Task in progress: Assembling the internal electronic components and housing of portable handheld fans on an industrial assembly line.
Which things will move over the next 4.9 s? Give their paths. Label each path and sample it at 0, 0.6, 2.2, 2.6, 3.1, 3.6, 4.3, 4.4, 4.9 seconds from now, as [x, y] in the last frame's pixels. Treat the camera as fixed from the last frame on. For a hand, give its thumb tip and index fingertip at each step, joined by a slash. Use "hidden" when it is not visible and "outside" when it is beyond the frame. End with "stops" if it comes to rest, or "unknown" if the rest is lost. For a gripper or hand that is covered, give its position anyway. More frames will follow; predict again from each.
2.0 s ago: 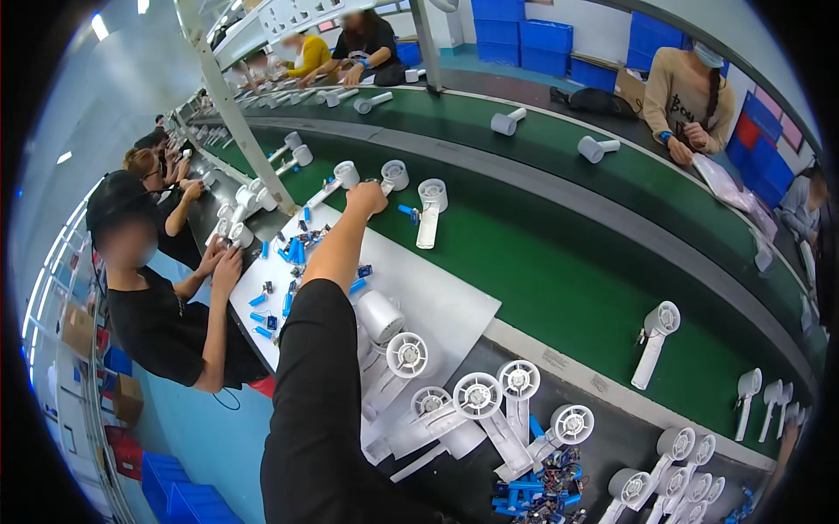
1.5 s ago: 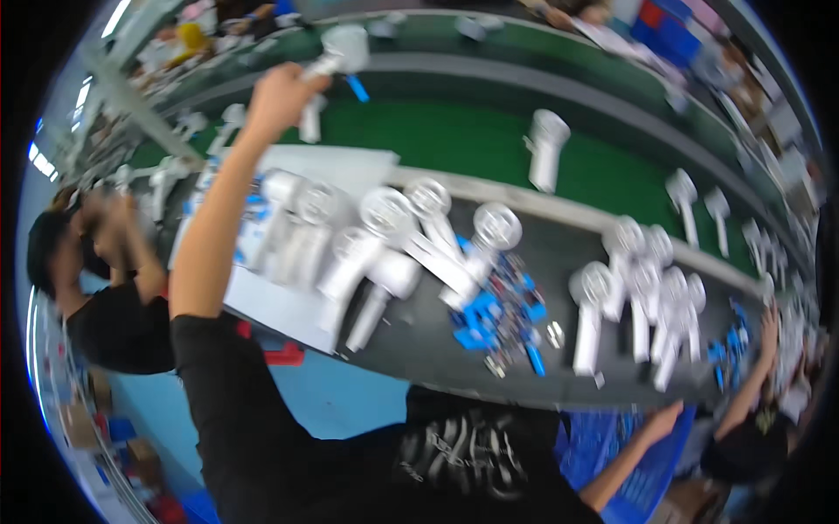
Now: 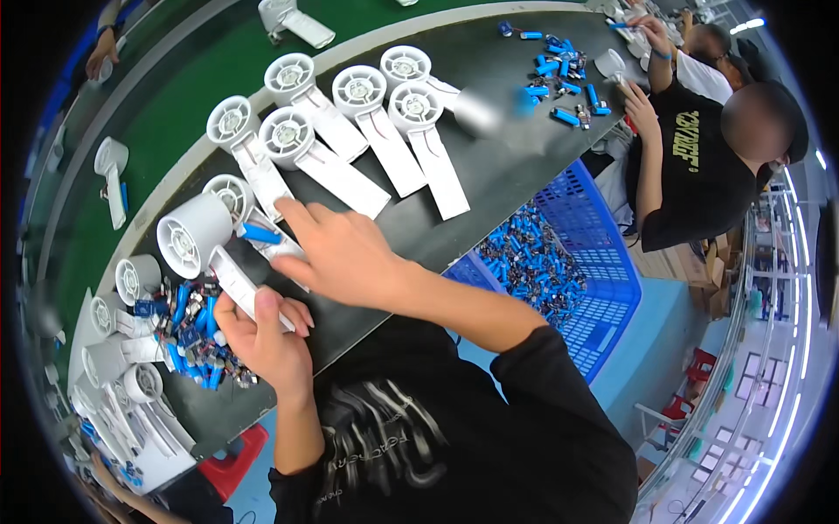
white fan housing: [214, 254] [195, 272] [407, 217] [495, 270] [444, 237] [430, 233] [434, 243] stops
blue battery with circuit board: [258, 234] [258, 239] [433, 295] [457, 267] [414, 229] [403, 225] [404, 232] stops
small circuit board with battery: hidden hidden hidden hidden hidden hidden hidden [500, 248] [537, 238]
left hand: [259, 291]/[247, 282] [258, 307]/[231, 294] [434, 306]/[401, 244] [458, 303]/[473, 271] [422, 265]/[416, 248] [407, 257]/[400, 242] [412, 262]/[404, 251] [411, 261]/[404, 252] [404, 264]/[402, 251]
right hand: [287, 262]/[289, 205] [335, 262]/[335, 231] [431, 325]/[434, 282] [536, 276]/[488, 245] [511, 251]/[498, 230] [498, 282]/[493, 277] [487, 248]/[491, 253] [500, 244]/[499, 247] [551, 231]/[541, 220]

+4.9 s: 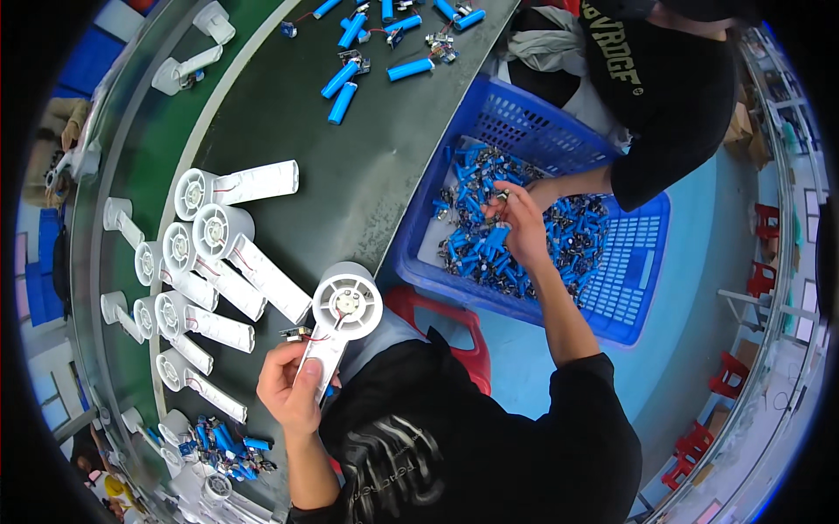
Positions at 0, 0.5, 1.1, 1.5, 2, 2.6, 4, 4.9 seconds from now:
white fan housing: [338, 318] [339, 316] [340, 315] [338, 315] [336, 298] [261, 374] [256, 388] [255, 380]
blue battery with circuit board: [298, 333] [297, 330] [298, 329] [299, 327] [294, 321] [257, 402] [281, 410] [285, 410]
small circuit board with battery: [499, 210] [475, 219] [468, 222] [472, 208] hidden hidden hidden hidden
left hand: [309, 362]/[306, 348] [308, 359]/[304, 344] [310, 358]/[307, 343] [310, 355]/[308, 341] [308, 349]/[308, 336] [271, 428]/[246, 404] [291, 418]/[269, 394] [302, 417]/[269, 397]
right hand: [511, 195]/[495, 185] [484, 211]/[467, 196] [473, 222]/[462, 209] [476, 209]/[472, 209] [462, 231]/[456, 231] [282, 385]/[281, 379] [290, 401]/[272, 399] [297, 396]/[282, 394]

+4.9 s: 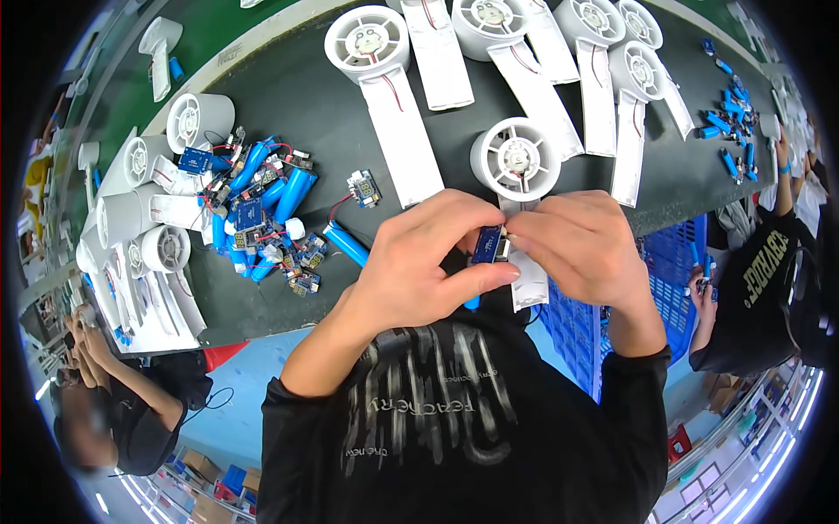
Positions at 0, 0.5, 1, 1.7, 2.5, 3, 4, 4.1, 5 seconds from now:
white fan housing: [518, 186] [515, 183] [507, 188] [512, 163] stops
blue battery with circuit board: [489, 245] [496, 255] [499, 255] [451, 218] [220, 284] [200, 251] hidden hidden hidden
large bunch of blue batteries with boards: [262, 210] [262, 210] [262, 210] [262, 210] [262, 210] [262, 210] [280, 210] [278, 207] [764, 272]
left hand: [507, 271]/[502, 217] [515, 281]/[505, 231] [518, 281]/[508, 231] [413, 239]/[406, 172] [179, 288]/[196, 261] [200, 255]/[198, 230] [307, 209]/[213, 193] [301, 202]/[210, 191] [745, 362]/[792, 376]
right hand: [523, 246]/[520, 229] [523, 242]/[524, 228] [526, 244]/[527, 229] [533, 193]/[529, 178] [355, 299]/[320, 226] [260, 170]/[296, 96] [237, 198]/[259, 137] [230, 199]/[249, 139] [765, 353]/[792, 305]

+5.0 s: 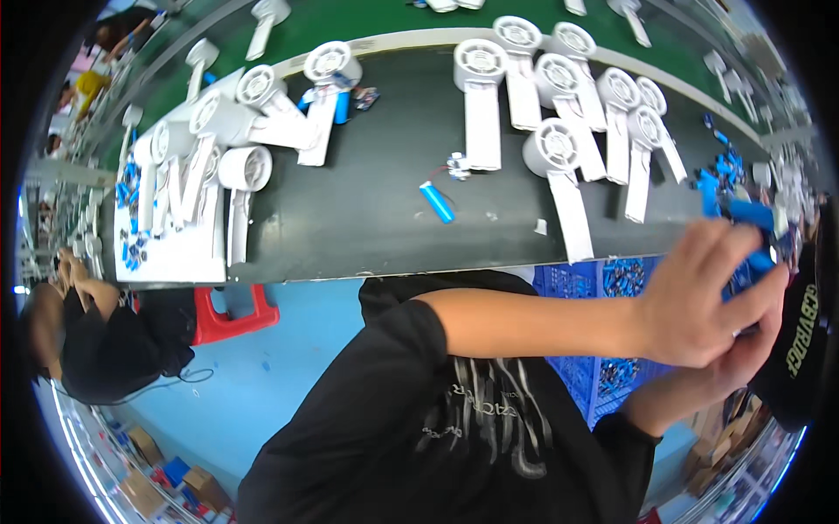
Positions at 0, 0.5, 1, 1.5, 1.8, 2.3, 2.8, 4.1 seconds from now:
large bunch of blue batteries with boards: [741, 242] [620, 340] hidden hidden hidden hidden hidden hidden
blue battery with circuit board: [440, 196] [440, 196] [440, 196] [447, 189] [451, 183] [473, 244] [482, 253] [614, 354]
blue battery with circuit board: [342, 106] [342, 106] [342, 106] [342, 106] [342, 106] [363, 87] [350, 112] hidden
blue battery with circuit board: [366, 97] [366, 97] [366, 97] [366, 97] [366, 97] [366, 97] [366, 97] [346, 100]
left hand: [740, 309]/[775, 277] [620, 355]/[632, 334] [576, 336]/[595, 314] [395, 204]/[399, 179] [352, 111]/[333, 89] [360, 96]/[352, 79] [277, 84]/[319, 66] [346, 95]/[348, 85]
right hand: [756, 314]/[770, 276] [627, 337]/[622, 332] [622, 344]/[620, 340] [468, 266]/[467, 207] [440, 234]/[425, 200] [491, 268]/[476, 228] [498, 249]/[467, 211] [623, 340]/[620, 337]

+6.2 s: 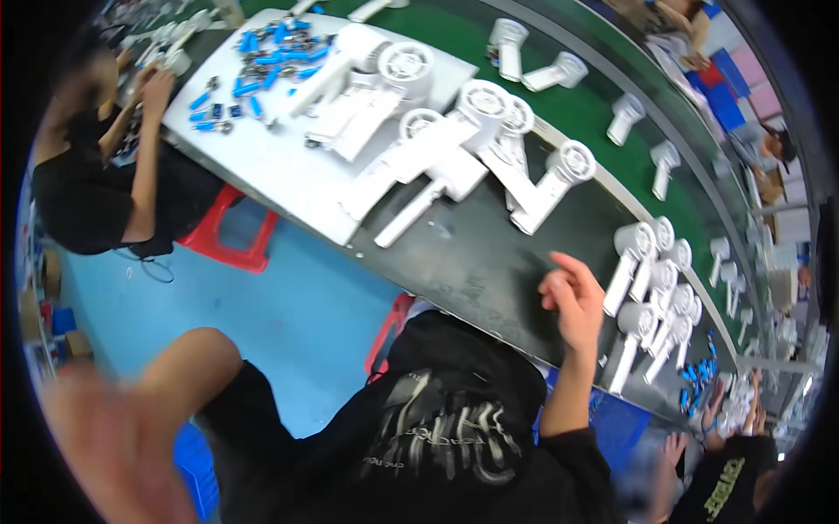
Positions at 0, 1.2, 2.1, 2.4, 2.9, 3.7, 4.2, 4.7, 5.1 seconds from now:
blue battery with circuit board: hidden [243, 91] [539, 288] [537, 269] [530, 250] hidden hidden hidden hidden
handful of blue batteries with boards: hidden hidden [695, 372] [691, 370] [728, 360] [615, 288] [606, 268] [679, 310] [679, 310]
small handful of blue batteries with boards: hidden hidden [690, 343] [690, 343] [690, 343] [690, 343] [690, 343] [690, 315] [714, 343]
left hand: [163, 346]/[168, 327] [239, 109]/[236, 93] [523, 299]/[533, 286] [530, 264]/[539, 255] [513, 270]/[527, 255] [516, 295]/[558, 253] [516, 286]/[544, 265] [593, 305]/[614, 281] [681, 233]/[674, 216]
right hand: [553, 279]/[550, 256] [607, 363]/[612, 351] [665, 369]/[689, 362] [674, 364]/[685, 361] [730, 375]/[729, 355] [646, 311]/[663, 262] [674, 346]/[697, 329] [679, 320]/[688, 312] [713, 334]/[711, 330]

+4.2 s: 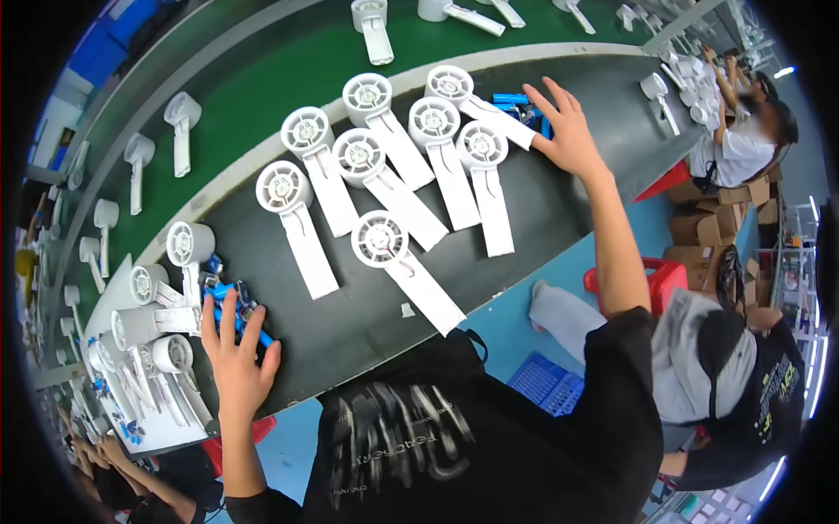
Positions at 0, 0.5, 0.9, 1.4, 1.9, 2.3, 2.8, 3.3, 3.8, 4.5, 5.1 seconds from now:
handful of blue batteries with boards: [236, 308] [229, 332] [229, 332] [209, 353] [234, 291] [214, 315] [218, 347] [189, 349] [189, 349] [189, 349] hidden
small handful of blue batteries with boards: [527, 113] [502, 88] [561, 84] [226, 303] [280, 266] [270, 283] [279, 343] [286, 326] [293, 312] hidden hidden
blue battery with circuit board: hidden hidden [510, 104] [510, 104] [510, 104] [501, 81] [266, 325] hidden hidden hidden hidden
white fan housing: [372, 26] [372, 26] [372, 26] [372, 26] [372, 26] [372, 26] [372, 26] [290, 51] [561, 63] [585, 131] [585, 131]
white fan housing: [456, 12] [456, 12] [456, 12] [456, 12] [456, 12] [456, 12] [456, 12] [375, 24] [609, 103] [616, 133] [616, 133]
white fan housing: [505, 9] [505, 9] [505, 9] [505, 9] [505, 9] [505, 9] [505, 9] [505, 9] [505, 9] [409, 1] [505, 19]
white fan housing: [573, 12] [573, 12] [573, 12] [573, 12] [573, 12] [573, 12] [573, 12] [573, 12] [573, 12] [573, 12] [600, 3]
left hand: [269, 348]/[258, 316] [294, 314]/[279, 275] [234, 161]/[237, 142] [252, 344]/[192, 306] [303, 327]/[288, 278] [279, 338]/[263, 307] [249, 315]/[242, 280] [321, 62]/[286, 62] [560, 81]/[540, 66] [467, 20]/[446, 21] [515, 40]/[492, 36]
right hand: [537, 130]/[536, 85] [509, 100]/[511, 80] [554, 72]/[548, 69] [246, 327]/[246, 305] [498, 90]/[483, 72] [515, 97]/[513, 84] [289, 303]/[276, 287] [404, 45]/[412, 29] [594, 117]/[608, 112] [562, 35]/[579, 32] [589, 49]/[603, 50]

